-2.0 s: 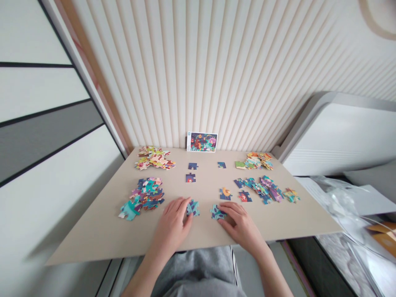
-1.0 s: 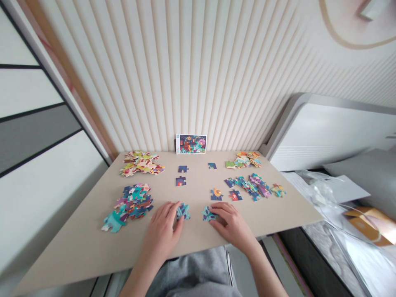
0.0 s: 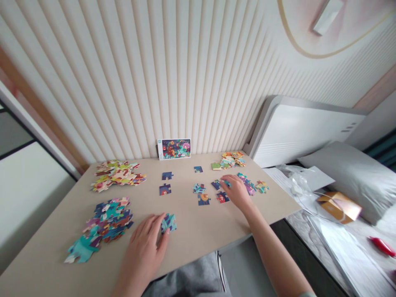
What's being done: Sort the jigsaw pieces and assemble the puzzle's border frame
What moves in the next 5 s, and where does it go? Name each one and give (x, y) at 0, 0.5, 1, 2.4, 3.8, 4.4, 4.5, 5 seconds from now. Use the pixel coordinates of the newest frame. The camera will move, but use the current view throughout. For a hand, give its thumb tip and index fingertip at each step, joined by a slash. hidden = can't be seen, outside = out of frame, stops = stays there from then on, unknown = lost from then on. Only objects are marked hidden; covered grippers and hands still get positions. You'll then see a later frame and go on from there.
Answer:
right hand: (222, 183)/(220, 181) (250, 193)/(252, 187) (258, 186)/(260, 182) (236, 188)/(234, 182) (232, 194)/(232, 182) (230, 182)/(226, 171) (230, 184)/(227, 172) (229, 185)/(228, 174)

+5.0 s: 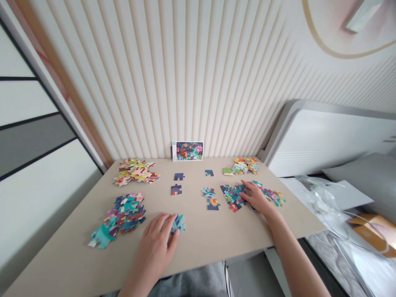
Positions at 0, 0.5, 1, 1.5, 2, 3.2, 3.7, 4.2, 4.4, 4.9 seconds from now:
light blue patterned puzzle piece: (209, 192) (209, 192) (209, 192) (209, 192) (209, 192) (209, 192) (207, 193) (222, 189) stops
teal and yellow puzzle piece: (280, 199) (280, 199) (279, 199) (278, 199) (286, 204) (227, 223) (221, 232) stops
navy puzzle piece with yellow flower: (213, 204) (213, 204) (213, 204) (213, 204) (213, 204) (213, 204) (212, 206) (226, 200) (231, 197) (232, 197)
right hand: (241, 192)/(240, 181) (240, 192)/(241, 184) (261, 187)/(258, 184) (278, 203)/(278, 200) (287, 203)/(290, 198) (226, 229)/(228, 224) (206, 211)/(203, 199) (226, 202)/(219, 195) (239, 196)/(233, 189) (281, 201)/(277, 195)

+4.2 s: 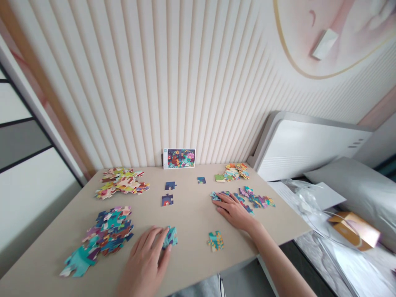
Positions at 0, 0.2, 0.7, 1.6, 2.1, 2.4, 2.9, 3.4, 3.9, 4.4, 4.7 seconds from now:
teal and yellow puzzle piece: (215, 241) (215, 241) (215, 241) (215, 241) (218, 240) (214, 222) (217, 221) stops
puzzle piece with orange leaf and brown corner: hidden hidden (266, 201) (198, 227) (196, 229) (201, 230) (202, 229) (203, 229) (203, 229) (207, 229) (208, 228)
left hand: (168, 246)/(170, 230) (168, 245)/(169, 230) (168, 245)/(170, 230) (163, 244)/(168, 229) (186, 252)/(196, 238) (196, 257)/(208, 244) (196, 258)/(209, 240) (173, 226)/(182, 216) (169, 212)/(174, 205) (207, 258)/(210, 238) (206, 257)/(211, 236)
right hand: (219, 209)/(212, 203) (232, 202)/(226, 195) (271, 205)/(267, 199) (202, 236)/(196, 220) (223, 251)/(215, 234) (219, 229)/(212, 219) (223, 227)/(215, 218) (226, 213)/(221, 207) (226, 206)/(221, 197) (224, 227)/(217, 220) (224, 228)/(216, 220)

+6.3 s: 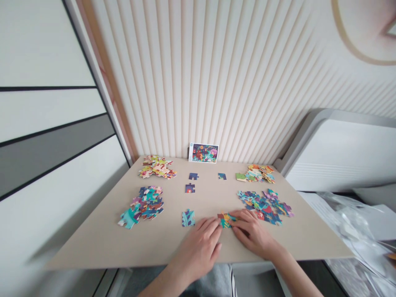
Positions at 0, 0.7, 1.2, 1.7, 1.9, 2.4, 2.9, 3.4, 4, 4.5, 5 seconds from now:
left hand: (221, 245)/(227, 228) (190, 191)/(192, 185) (191, 190)/(191, 183) (191, 189)/(191, 179) (191, 189)/(192, 180) (191, 189)/(193, 181) (189, 188)/(191, 183) (187, 211)/(191, 206) (181, 227)/(186, 214) stops
right hand: (237, 228)/(227, 224) (234, 215)/(227, 208) (197, 180)/(192, 175) (197, 180)/(192, 174) (196, 181)/(192, 175) (197, 180)/(193, 179) (212, 189)/(208, 189) (250, 220)/(245, 220) (255, 220)/(253, 214) (257, 225)/(259, 216) (255, 223)/(258, 215)

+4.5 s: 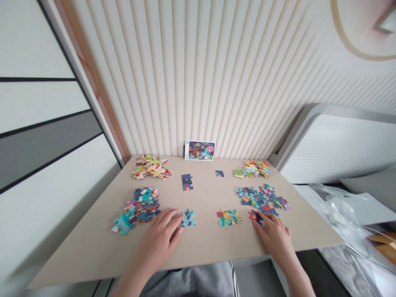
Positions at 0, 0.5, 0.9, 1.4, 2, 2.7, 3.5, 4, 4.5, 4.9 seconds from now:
dark puzzle piece with red flower: (256, 216) (257, 215) (259, 217) (207, 193) (188, 191) stops
left hand: (179, 227)/(185, 216) (180, 229)/(187, 216) (181, 230)/(188, 215) (177, 198)/(183, 191) (180, 199)/(187, 192) (180, 197)/(190, 187) (183, 195)/(190, 188) (184, 196)/(190, 189) (184, 195)/(190, 188) (182, 206)/(188, 201)
right hand: (256, 221)/(258, 211) (254, 218)/(256, 210) (255, 219)/(257, 213) (208, 190)/(209, 188) (190, 190)/(191, 191) (191, 191)/(188, 189) (192, 194)/(188, 188) (192, 195)/(189, 188) (193, 195)/(188, 188) (199, 197)/(194, 191)

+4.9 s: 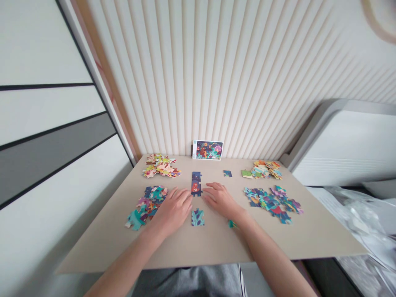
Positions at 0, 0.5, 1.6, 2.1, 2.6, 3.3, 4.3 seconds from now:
red and teal puzzle piece: (277, 211) (277, 210) (256, 205) (204, 199) (197, 202) stops
left hand: (191, 205)/(196, 200) (190, 229)/(198, 218) (189, 230)/(197, 219) (189, 229)/(198, 220) (189, 231)/(198, 219) (190, 230)/(200, 220) (186, 227)/(197, 217)
right hand: (207, 197)/(202, 191) (271, 210)/(272, 202) (258, 203)/(257, 198) (207, 199)/(204, 192) (201, 199)/(200, 197) (201, 201)/(198, 197) (199, 203)/(196, 202)

